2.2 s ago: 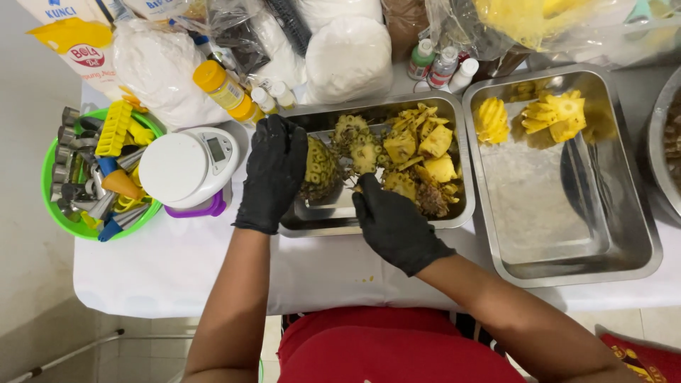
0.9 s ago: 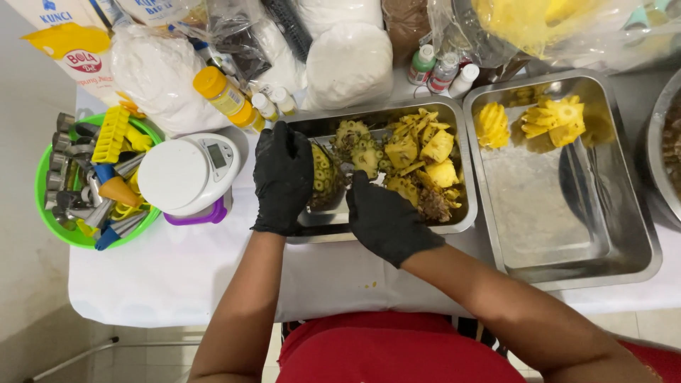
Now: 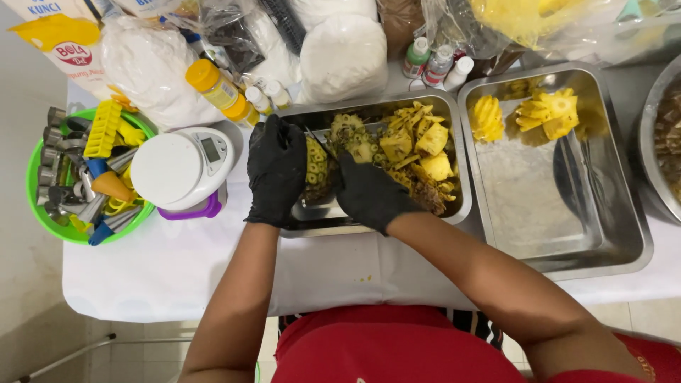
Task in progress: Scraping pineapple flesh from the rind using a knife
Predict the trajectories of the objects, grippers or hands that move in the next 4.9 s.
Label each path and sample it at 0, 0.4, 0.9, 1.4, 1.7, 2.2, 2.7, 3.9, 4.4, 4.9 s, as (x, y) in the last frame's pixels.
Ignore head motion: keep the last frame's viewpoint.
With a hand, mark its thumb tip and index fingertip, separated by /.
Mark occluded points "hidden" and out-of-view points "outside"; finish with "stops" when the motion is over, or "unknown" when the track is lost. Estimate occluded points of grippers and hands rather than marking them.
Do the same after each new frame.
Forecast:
kitchen knife with wooden handle: (329, 152) (325, 150) (330, 156) (334, 159) (338, 159) (345, 160) (351, 160) (307, 149) (319, 152) (321, 153)
left hand: (295, 126)/(276, 116) (293, 127)/(275, 118) (296, 125)/(275, 118) (295, 125)/(277, 118) (294, 126)/(277, 119) (293, 123)/(278, 118) (310, 128)/(299, 125) (281, 132)/(267, 121) (286, 135)/(268, 120) (286, 132)/(271, 119)
right hand: (337, 184)/(341, 159) (333, 186)/(338, 156) (340, 193)/(352, 177) (336, 172)/(344, 171) (334, 180)/(342, 162) (331, 189)/(341, 163) (355, 184)/(362, 159) (322, 182)/(335, 146) (335, 187)/(343, 152) (338, 196)/(342, 160)

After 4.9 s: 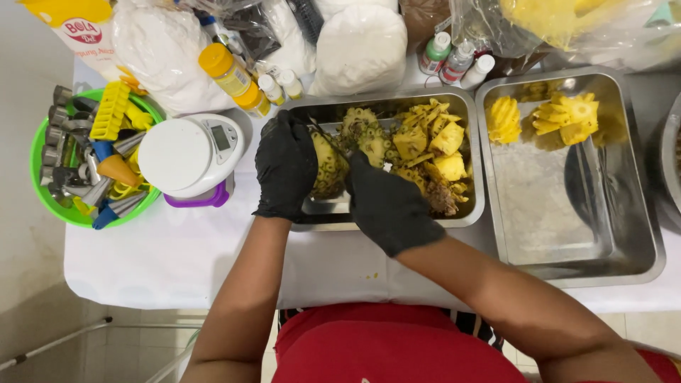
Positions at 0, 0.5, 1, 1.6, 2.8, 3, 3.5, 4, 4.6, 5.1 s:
kitchen knife with wooden handle: (335, 148) (340, 149) (346, 153) (354, 161) (354, 156) (354, 157) (393, 157) (448, 158) (454, 141) (361, 159)
left hand: (299, 124)/(285, 111) (301, 125)/(285, 112) (301, 123)/(286, 111) (304, 123)/(290, 111) (302, 126)/(290, 113) (301, 127)/(287, 113) (390, 178)/(415, 119) (395, 180)/(417, 124) (358, 166)/(304, 109) (330, 140)/(302, 101)
right hand: (350, 192)/(355, 156) (354, 195)/(355, 159) (350, 198)/(358, 159) (368, 207)/(370, 178) (343, 177)/(356, 157) (343, 173)/(356, 152) (427, 173)/(439, 153) (467, 181)/(480, 165) (474, 175)/(492, 171) (379, 193)/(386, 159)

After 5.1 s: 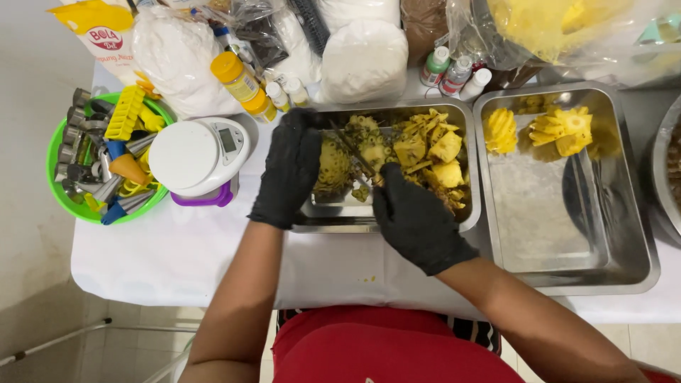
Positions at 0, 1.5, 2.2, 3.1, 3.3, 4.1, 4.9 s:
kitchen knife with wooden handle: (361, 161) (342, 157) (339, 147) (353, 159) (356, 158) (354, 165) (349, 159)
left hand: (332, 143)/(307, 105) (316, 128)/(297, 113) stops
right hand: (377, 194)/(386, 162) (347, 188)/(359, 157) (345, 180)/(355, 148) (357, 189)/(368, 171) (355, 181)/(368, 163) (355, 204)/(370, 170) (352, 196)/(366, 166)

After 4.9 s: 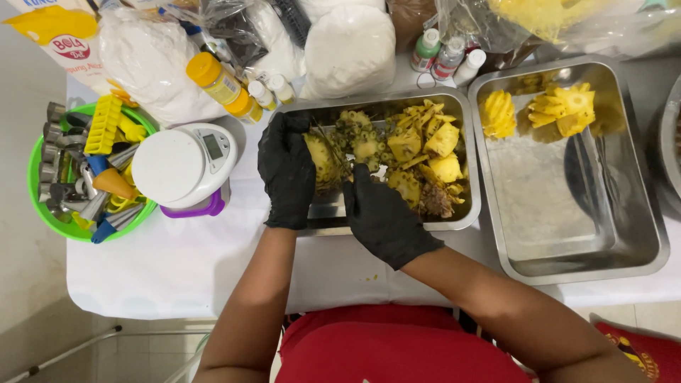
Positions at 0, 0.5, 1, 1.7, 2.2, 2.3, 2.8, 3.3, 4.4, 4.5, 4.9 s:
kitchen knife with wooden handle: (340, 159) (341, 155) (344, 160) (342, 153) (347, 154) (352, 160) (391, 160) (444, 160) (367, 140) (359, 152) (332, 163)
partly peeled pineapple: (320, 161) (322, 161) (322, 166) (319, 162) (322, 163) (322, 163) (303, 163) (303, 163) (321, 169) (323, 164) (326, 173)
left hand: (298, 129)/(286, 111) (295, 128)/(300, 116) (293, 130)/(301, 122) (293, 128)/(303, 121) (293, 129)/(303, 122) (293, 128)/(298, 116) (363, 173)/(382, 124) (385, 164)/(422, 124) (324, 147)/(299, 98) (306, 126)/(275, 94) (309, 121)/(292, 116)
right hand: (346, 197)/(359, 164) (343, 189)/(357, 161) (349, 193)/(362, 164) (345, 180)/(355, 163) (344, 180)/(353, 167) (352, 187)/(363, 176) (415, 184)/(429, 140) (460, 189)/(477, 176) (376, 172)/(382, 140) (367, 180)/(372, 148) (346, 200)/(352, 168)

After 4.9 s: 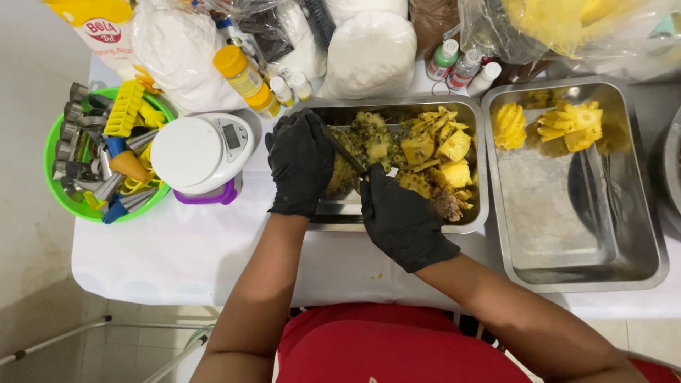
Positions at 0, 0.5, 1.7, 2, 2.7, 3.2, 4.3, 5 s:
kitchen knife with wooden handle: (350, 159) (350, 159) (352, 159) (354, 162) (346, 150) (352, 149) (364, 162) (362, 156)
left hand: (327, 119)/(311, 113) (322, 123)/(314, 115) (321, 123)/(315, 117) (329, 131)/(313, 111) (315, 125)/(313, 127) (326, 112)/(314, 123) (327, 114)/(304, 93) (330, 119)/(318, 116)
right hand: (361, 196)/(369, 164) (361, 201)/(371, 166) (370, 204)/(375, 174) (366, 199)/(371, 167) (347, 193)/(358, 156) (360, 179)/(370, 155) (363, 186)/(378, 187) (366, 191)/(371, 177)

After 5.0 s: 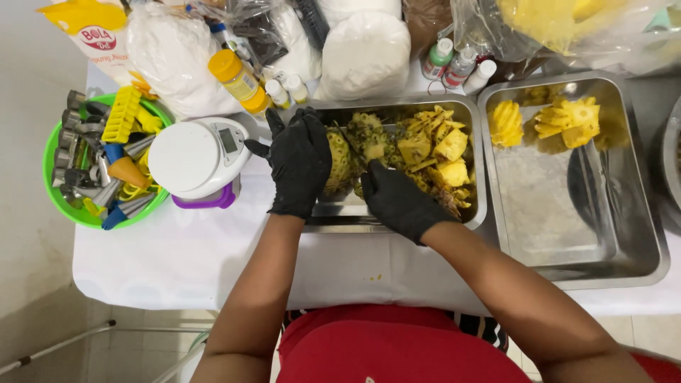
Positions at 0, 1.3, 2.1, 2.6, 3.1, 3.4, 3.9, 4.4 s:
kitchen knife with wooden handle: (356, 155) (376, 168) (463, 153) (441, 159) (430, 134) (365, 226) (318, 223) (365, 203)
partly peeled pineapple: (337, 163) (336, 161) (314, 160) (336, 158) (321, 159) (312, 160) (294, 161) (294, 161)
left hand: (323, 119)/(312, 116) (310, 119)/(305, 100) (389, 172)/(404, 117) (343, 187)/(349, 117) (227, 119)/(305, 62) (271, 106)/(332, 42) (274, 82)/(318, 20) (271, 72)/(324, 13)
right hand: (361, 190)/(367, 176) (388, 179)/(397, 181) (479, 177)/(493, 178) (458, 184)/(465, 166) (433, 170)/(442, 165) (350, 223)/(363, 205) (348, 211)/(337, 186) (359, 209)/(352, 174)

